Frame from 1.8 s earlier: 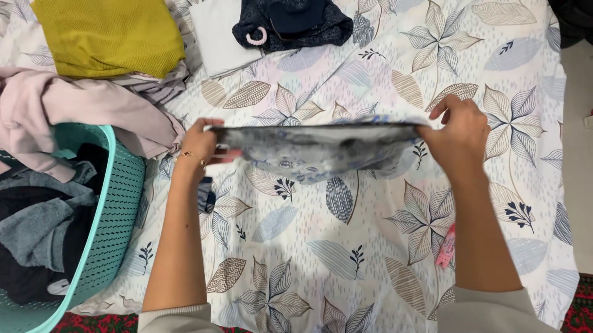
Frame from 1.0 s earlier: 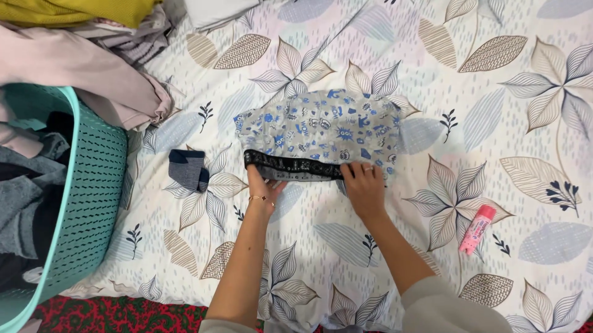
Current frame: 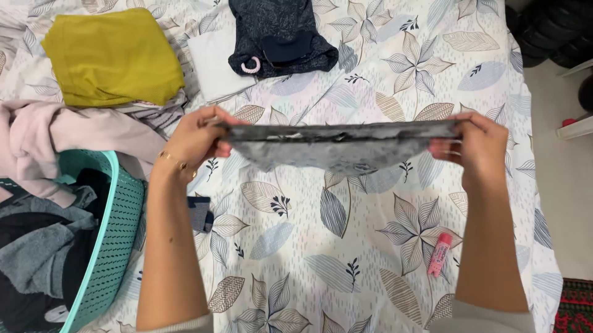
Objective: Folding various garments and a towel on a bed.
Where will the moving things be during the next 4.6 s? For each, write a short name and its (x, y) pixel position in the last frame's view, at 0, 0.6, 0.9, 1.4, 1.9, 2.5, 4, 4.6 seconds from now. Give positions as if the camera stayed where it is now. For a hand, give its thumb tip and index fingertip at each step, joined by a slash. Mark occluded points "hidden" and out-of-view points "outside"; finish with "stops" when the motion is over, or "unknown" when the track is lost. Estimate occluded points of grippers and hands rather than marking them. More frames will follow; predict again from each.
gray boxer briefs with blue print: (338, 146) (357, 121) (335, 152) (336, 183) (336, 184) (301, 171) (298, 179) (294, 177)
left hand: (225, 133)/(233, 124) (245, 86)/(249, 79) (251, 184)/(246, 171) (254, 228)/(263, 225) (273, 224)/(266, 234) (278, 222)/(274, 222) (276, 228)/(265, 224) (273, 153)/(273, 147)
right hand: (462, 127)/(448, 123) (514, 84)/(497, 93) (422, 188)/(429, 189) (393, 233)/(398, 237) (390, 231)/(401, 228) (292, 218)/(288, 204) (305, 128)/(313, 123) (313, 135)/(316, 126)

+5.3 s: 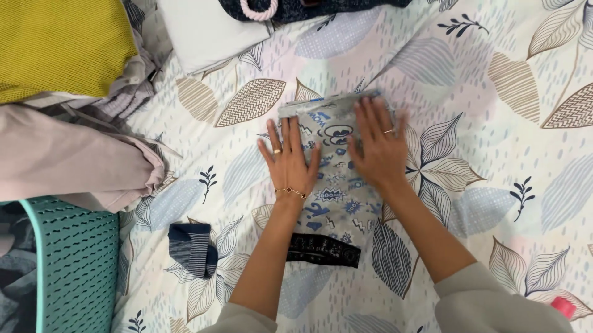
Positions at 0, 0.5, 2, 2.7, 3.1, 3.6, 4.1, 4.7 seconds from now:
gray boxer briefs with blue print: (332, 180) (328, 191) (315, 212) outside outside outside stops
blue-gray towel: (17, 277) (17, 277) (17, 277) (17, 277) (17, 277) (17, 277) (17, 268) outside
left hand: (318, 144)/(292, 116) (305, 143)/(312, 120) (283, 197)/(267, 185) outside (218, 56)/(195, 2) (160, 161)/(124, 131) outside outside
right hand: (342, 140)/(351, 108) (366, 148)/(375, 114) (346, 213)/(342, 203) (221, 13)/(216, 12) (224, 24)/(232, 21) (153, 142)/(152, 141) outside outside

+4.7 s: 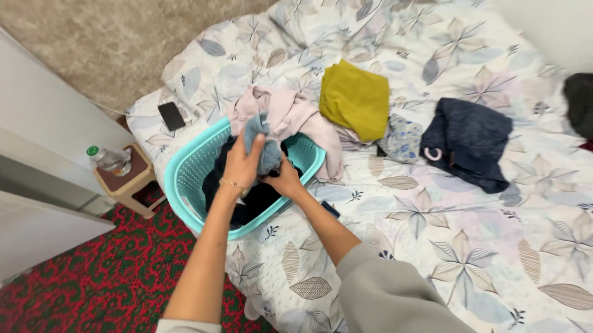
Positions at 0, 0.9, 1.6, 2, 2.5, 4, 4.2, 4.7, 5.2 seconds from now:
blue-gray towel: (263, 148) (484, 176) (586, 255) outside outside (453, 290) (457, 295) (452, 293) (454, 289)
left hand: (262, 137)/(253, 123) (538, 128)/(542, 86) outside outside outside (341, 264)/(339, 245) (324, 264)/(331, 246) (315, 269)/(314, 246) (324, 275)/(313, 258)
right hand: (259, 178)/(275, 150) outside outside outside unknown

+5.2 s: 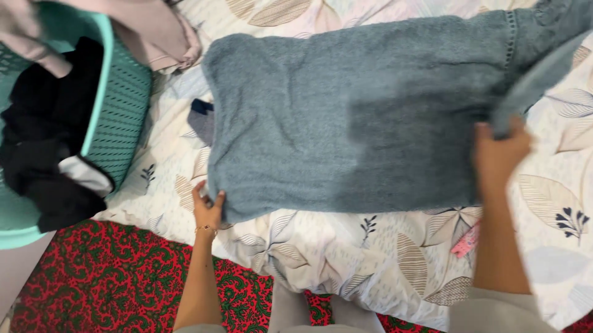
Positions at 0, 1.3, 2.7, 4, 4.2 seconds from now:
blue-gray towel: (361, 125) (285, 123) (275, 108) (276, 31) outside
left hand: (220, 193)/(201, 182) (218, 186)/(199, 175) (198, 44)/(192, 41) outside outside
right hand: (480, 131)/(503, 123) (277, 74)/(289, 55) (323, 37)/(332, 11) outside outside

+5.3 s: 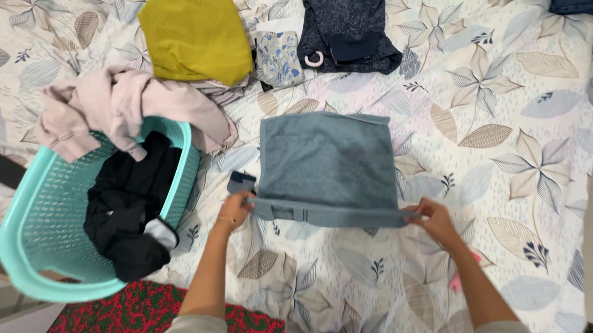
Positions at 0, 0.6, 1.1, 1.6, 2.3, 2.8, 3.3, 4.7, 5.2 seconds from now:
blue-gray towel: (326, 171) (342, 156) (337, 161) (341, 160) (331, 149) (342, 150) (309, 142) (342, 55) outside
left hand: (252, 206)/(253, 199) (272, 120)/(259, 109) (350, 153)/(341, 129) (349, 152)/(341, 129) (302, 134)/(294, 113) (274, 135)/(250, 122) (270, 130)/(269, 135) (301, 41)/(299, 39) (355, 39)/outside
right hand: (409, 218)/(425, 219) (408, 120)/(411, 117) (400, 128)/(399, 123) (411, 115)/(410, 118) (349, 138)/(356, 115) (387, 149)/(396, 140) (266, 150)/(273, 125) (361, 73)/(377, 57) (358, 31)/outside

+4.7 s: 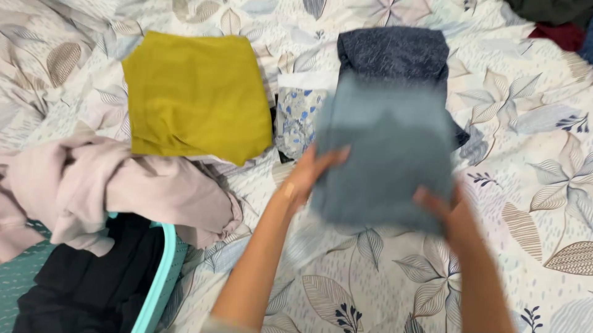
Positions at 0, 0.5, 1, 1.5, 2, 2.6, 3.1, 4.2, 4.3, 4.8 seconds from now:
blue-gray towel: (385, 155) (406, 75) (367, 68) stops
black shorts with rainbow patch: (60, 310) (60, 310) (60, 310) (60, 310) outside outside outside outside outside outside
left hand: (345, 152)/(336, 137) (395, 130)/(398, 89) (334, 198)/(325, 159) outside/(47, 331) outside outside (322, 332)/outside outside outside outside
right hand: (418, 196)/(432, 169) (401, 123)/(412, 88) (337, 194)/(341, 160) outside/(88, 322) outside outside outside outside outside outside

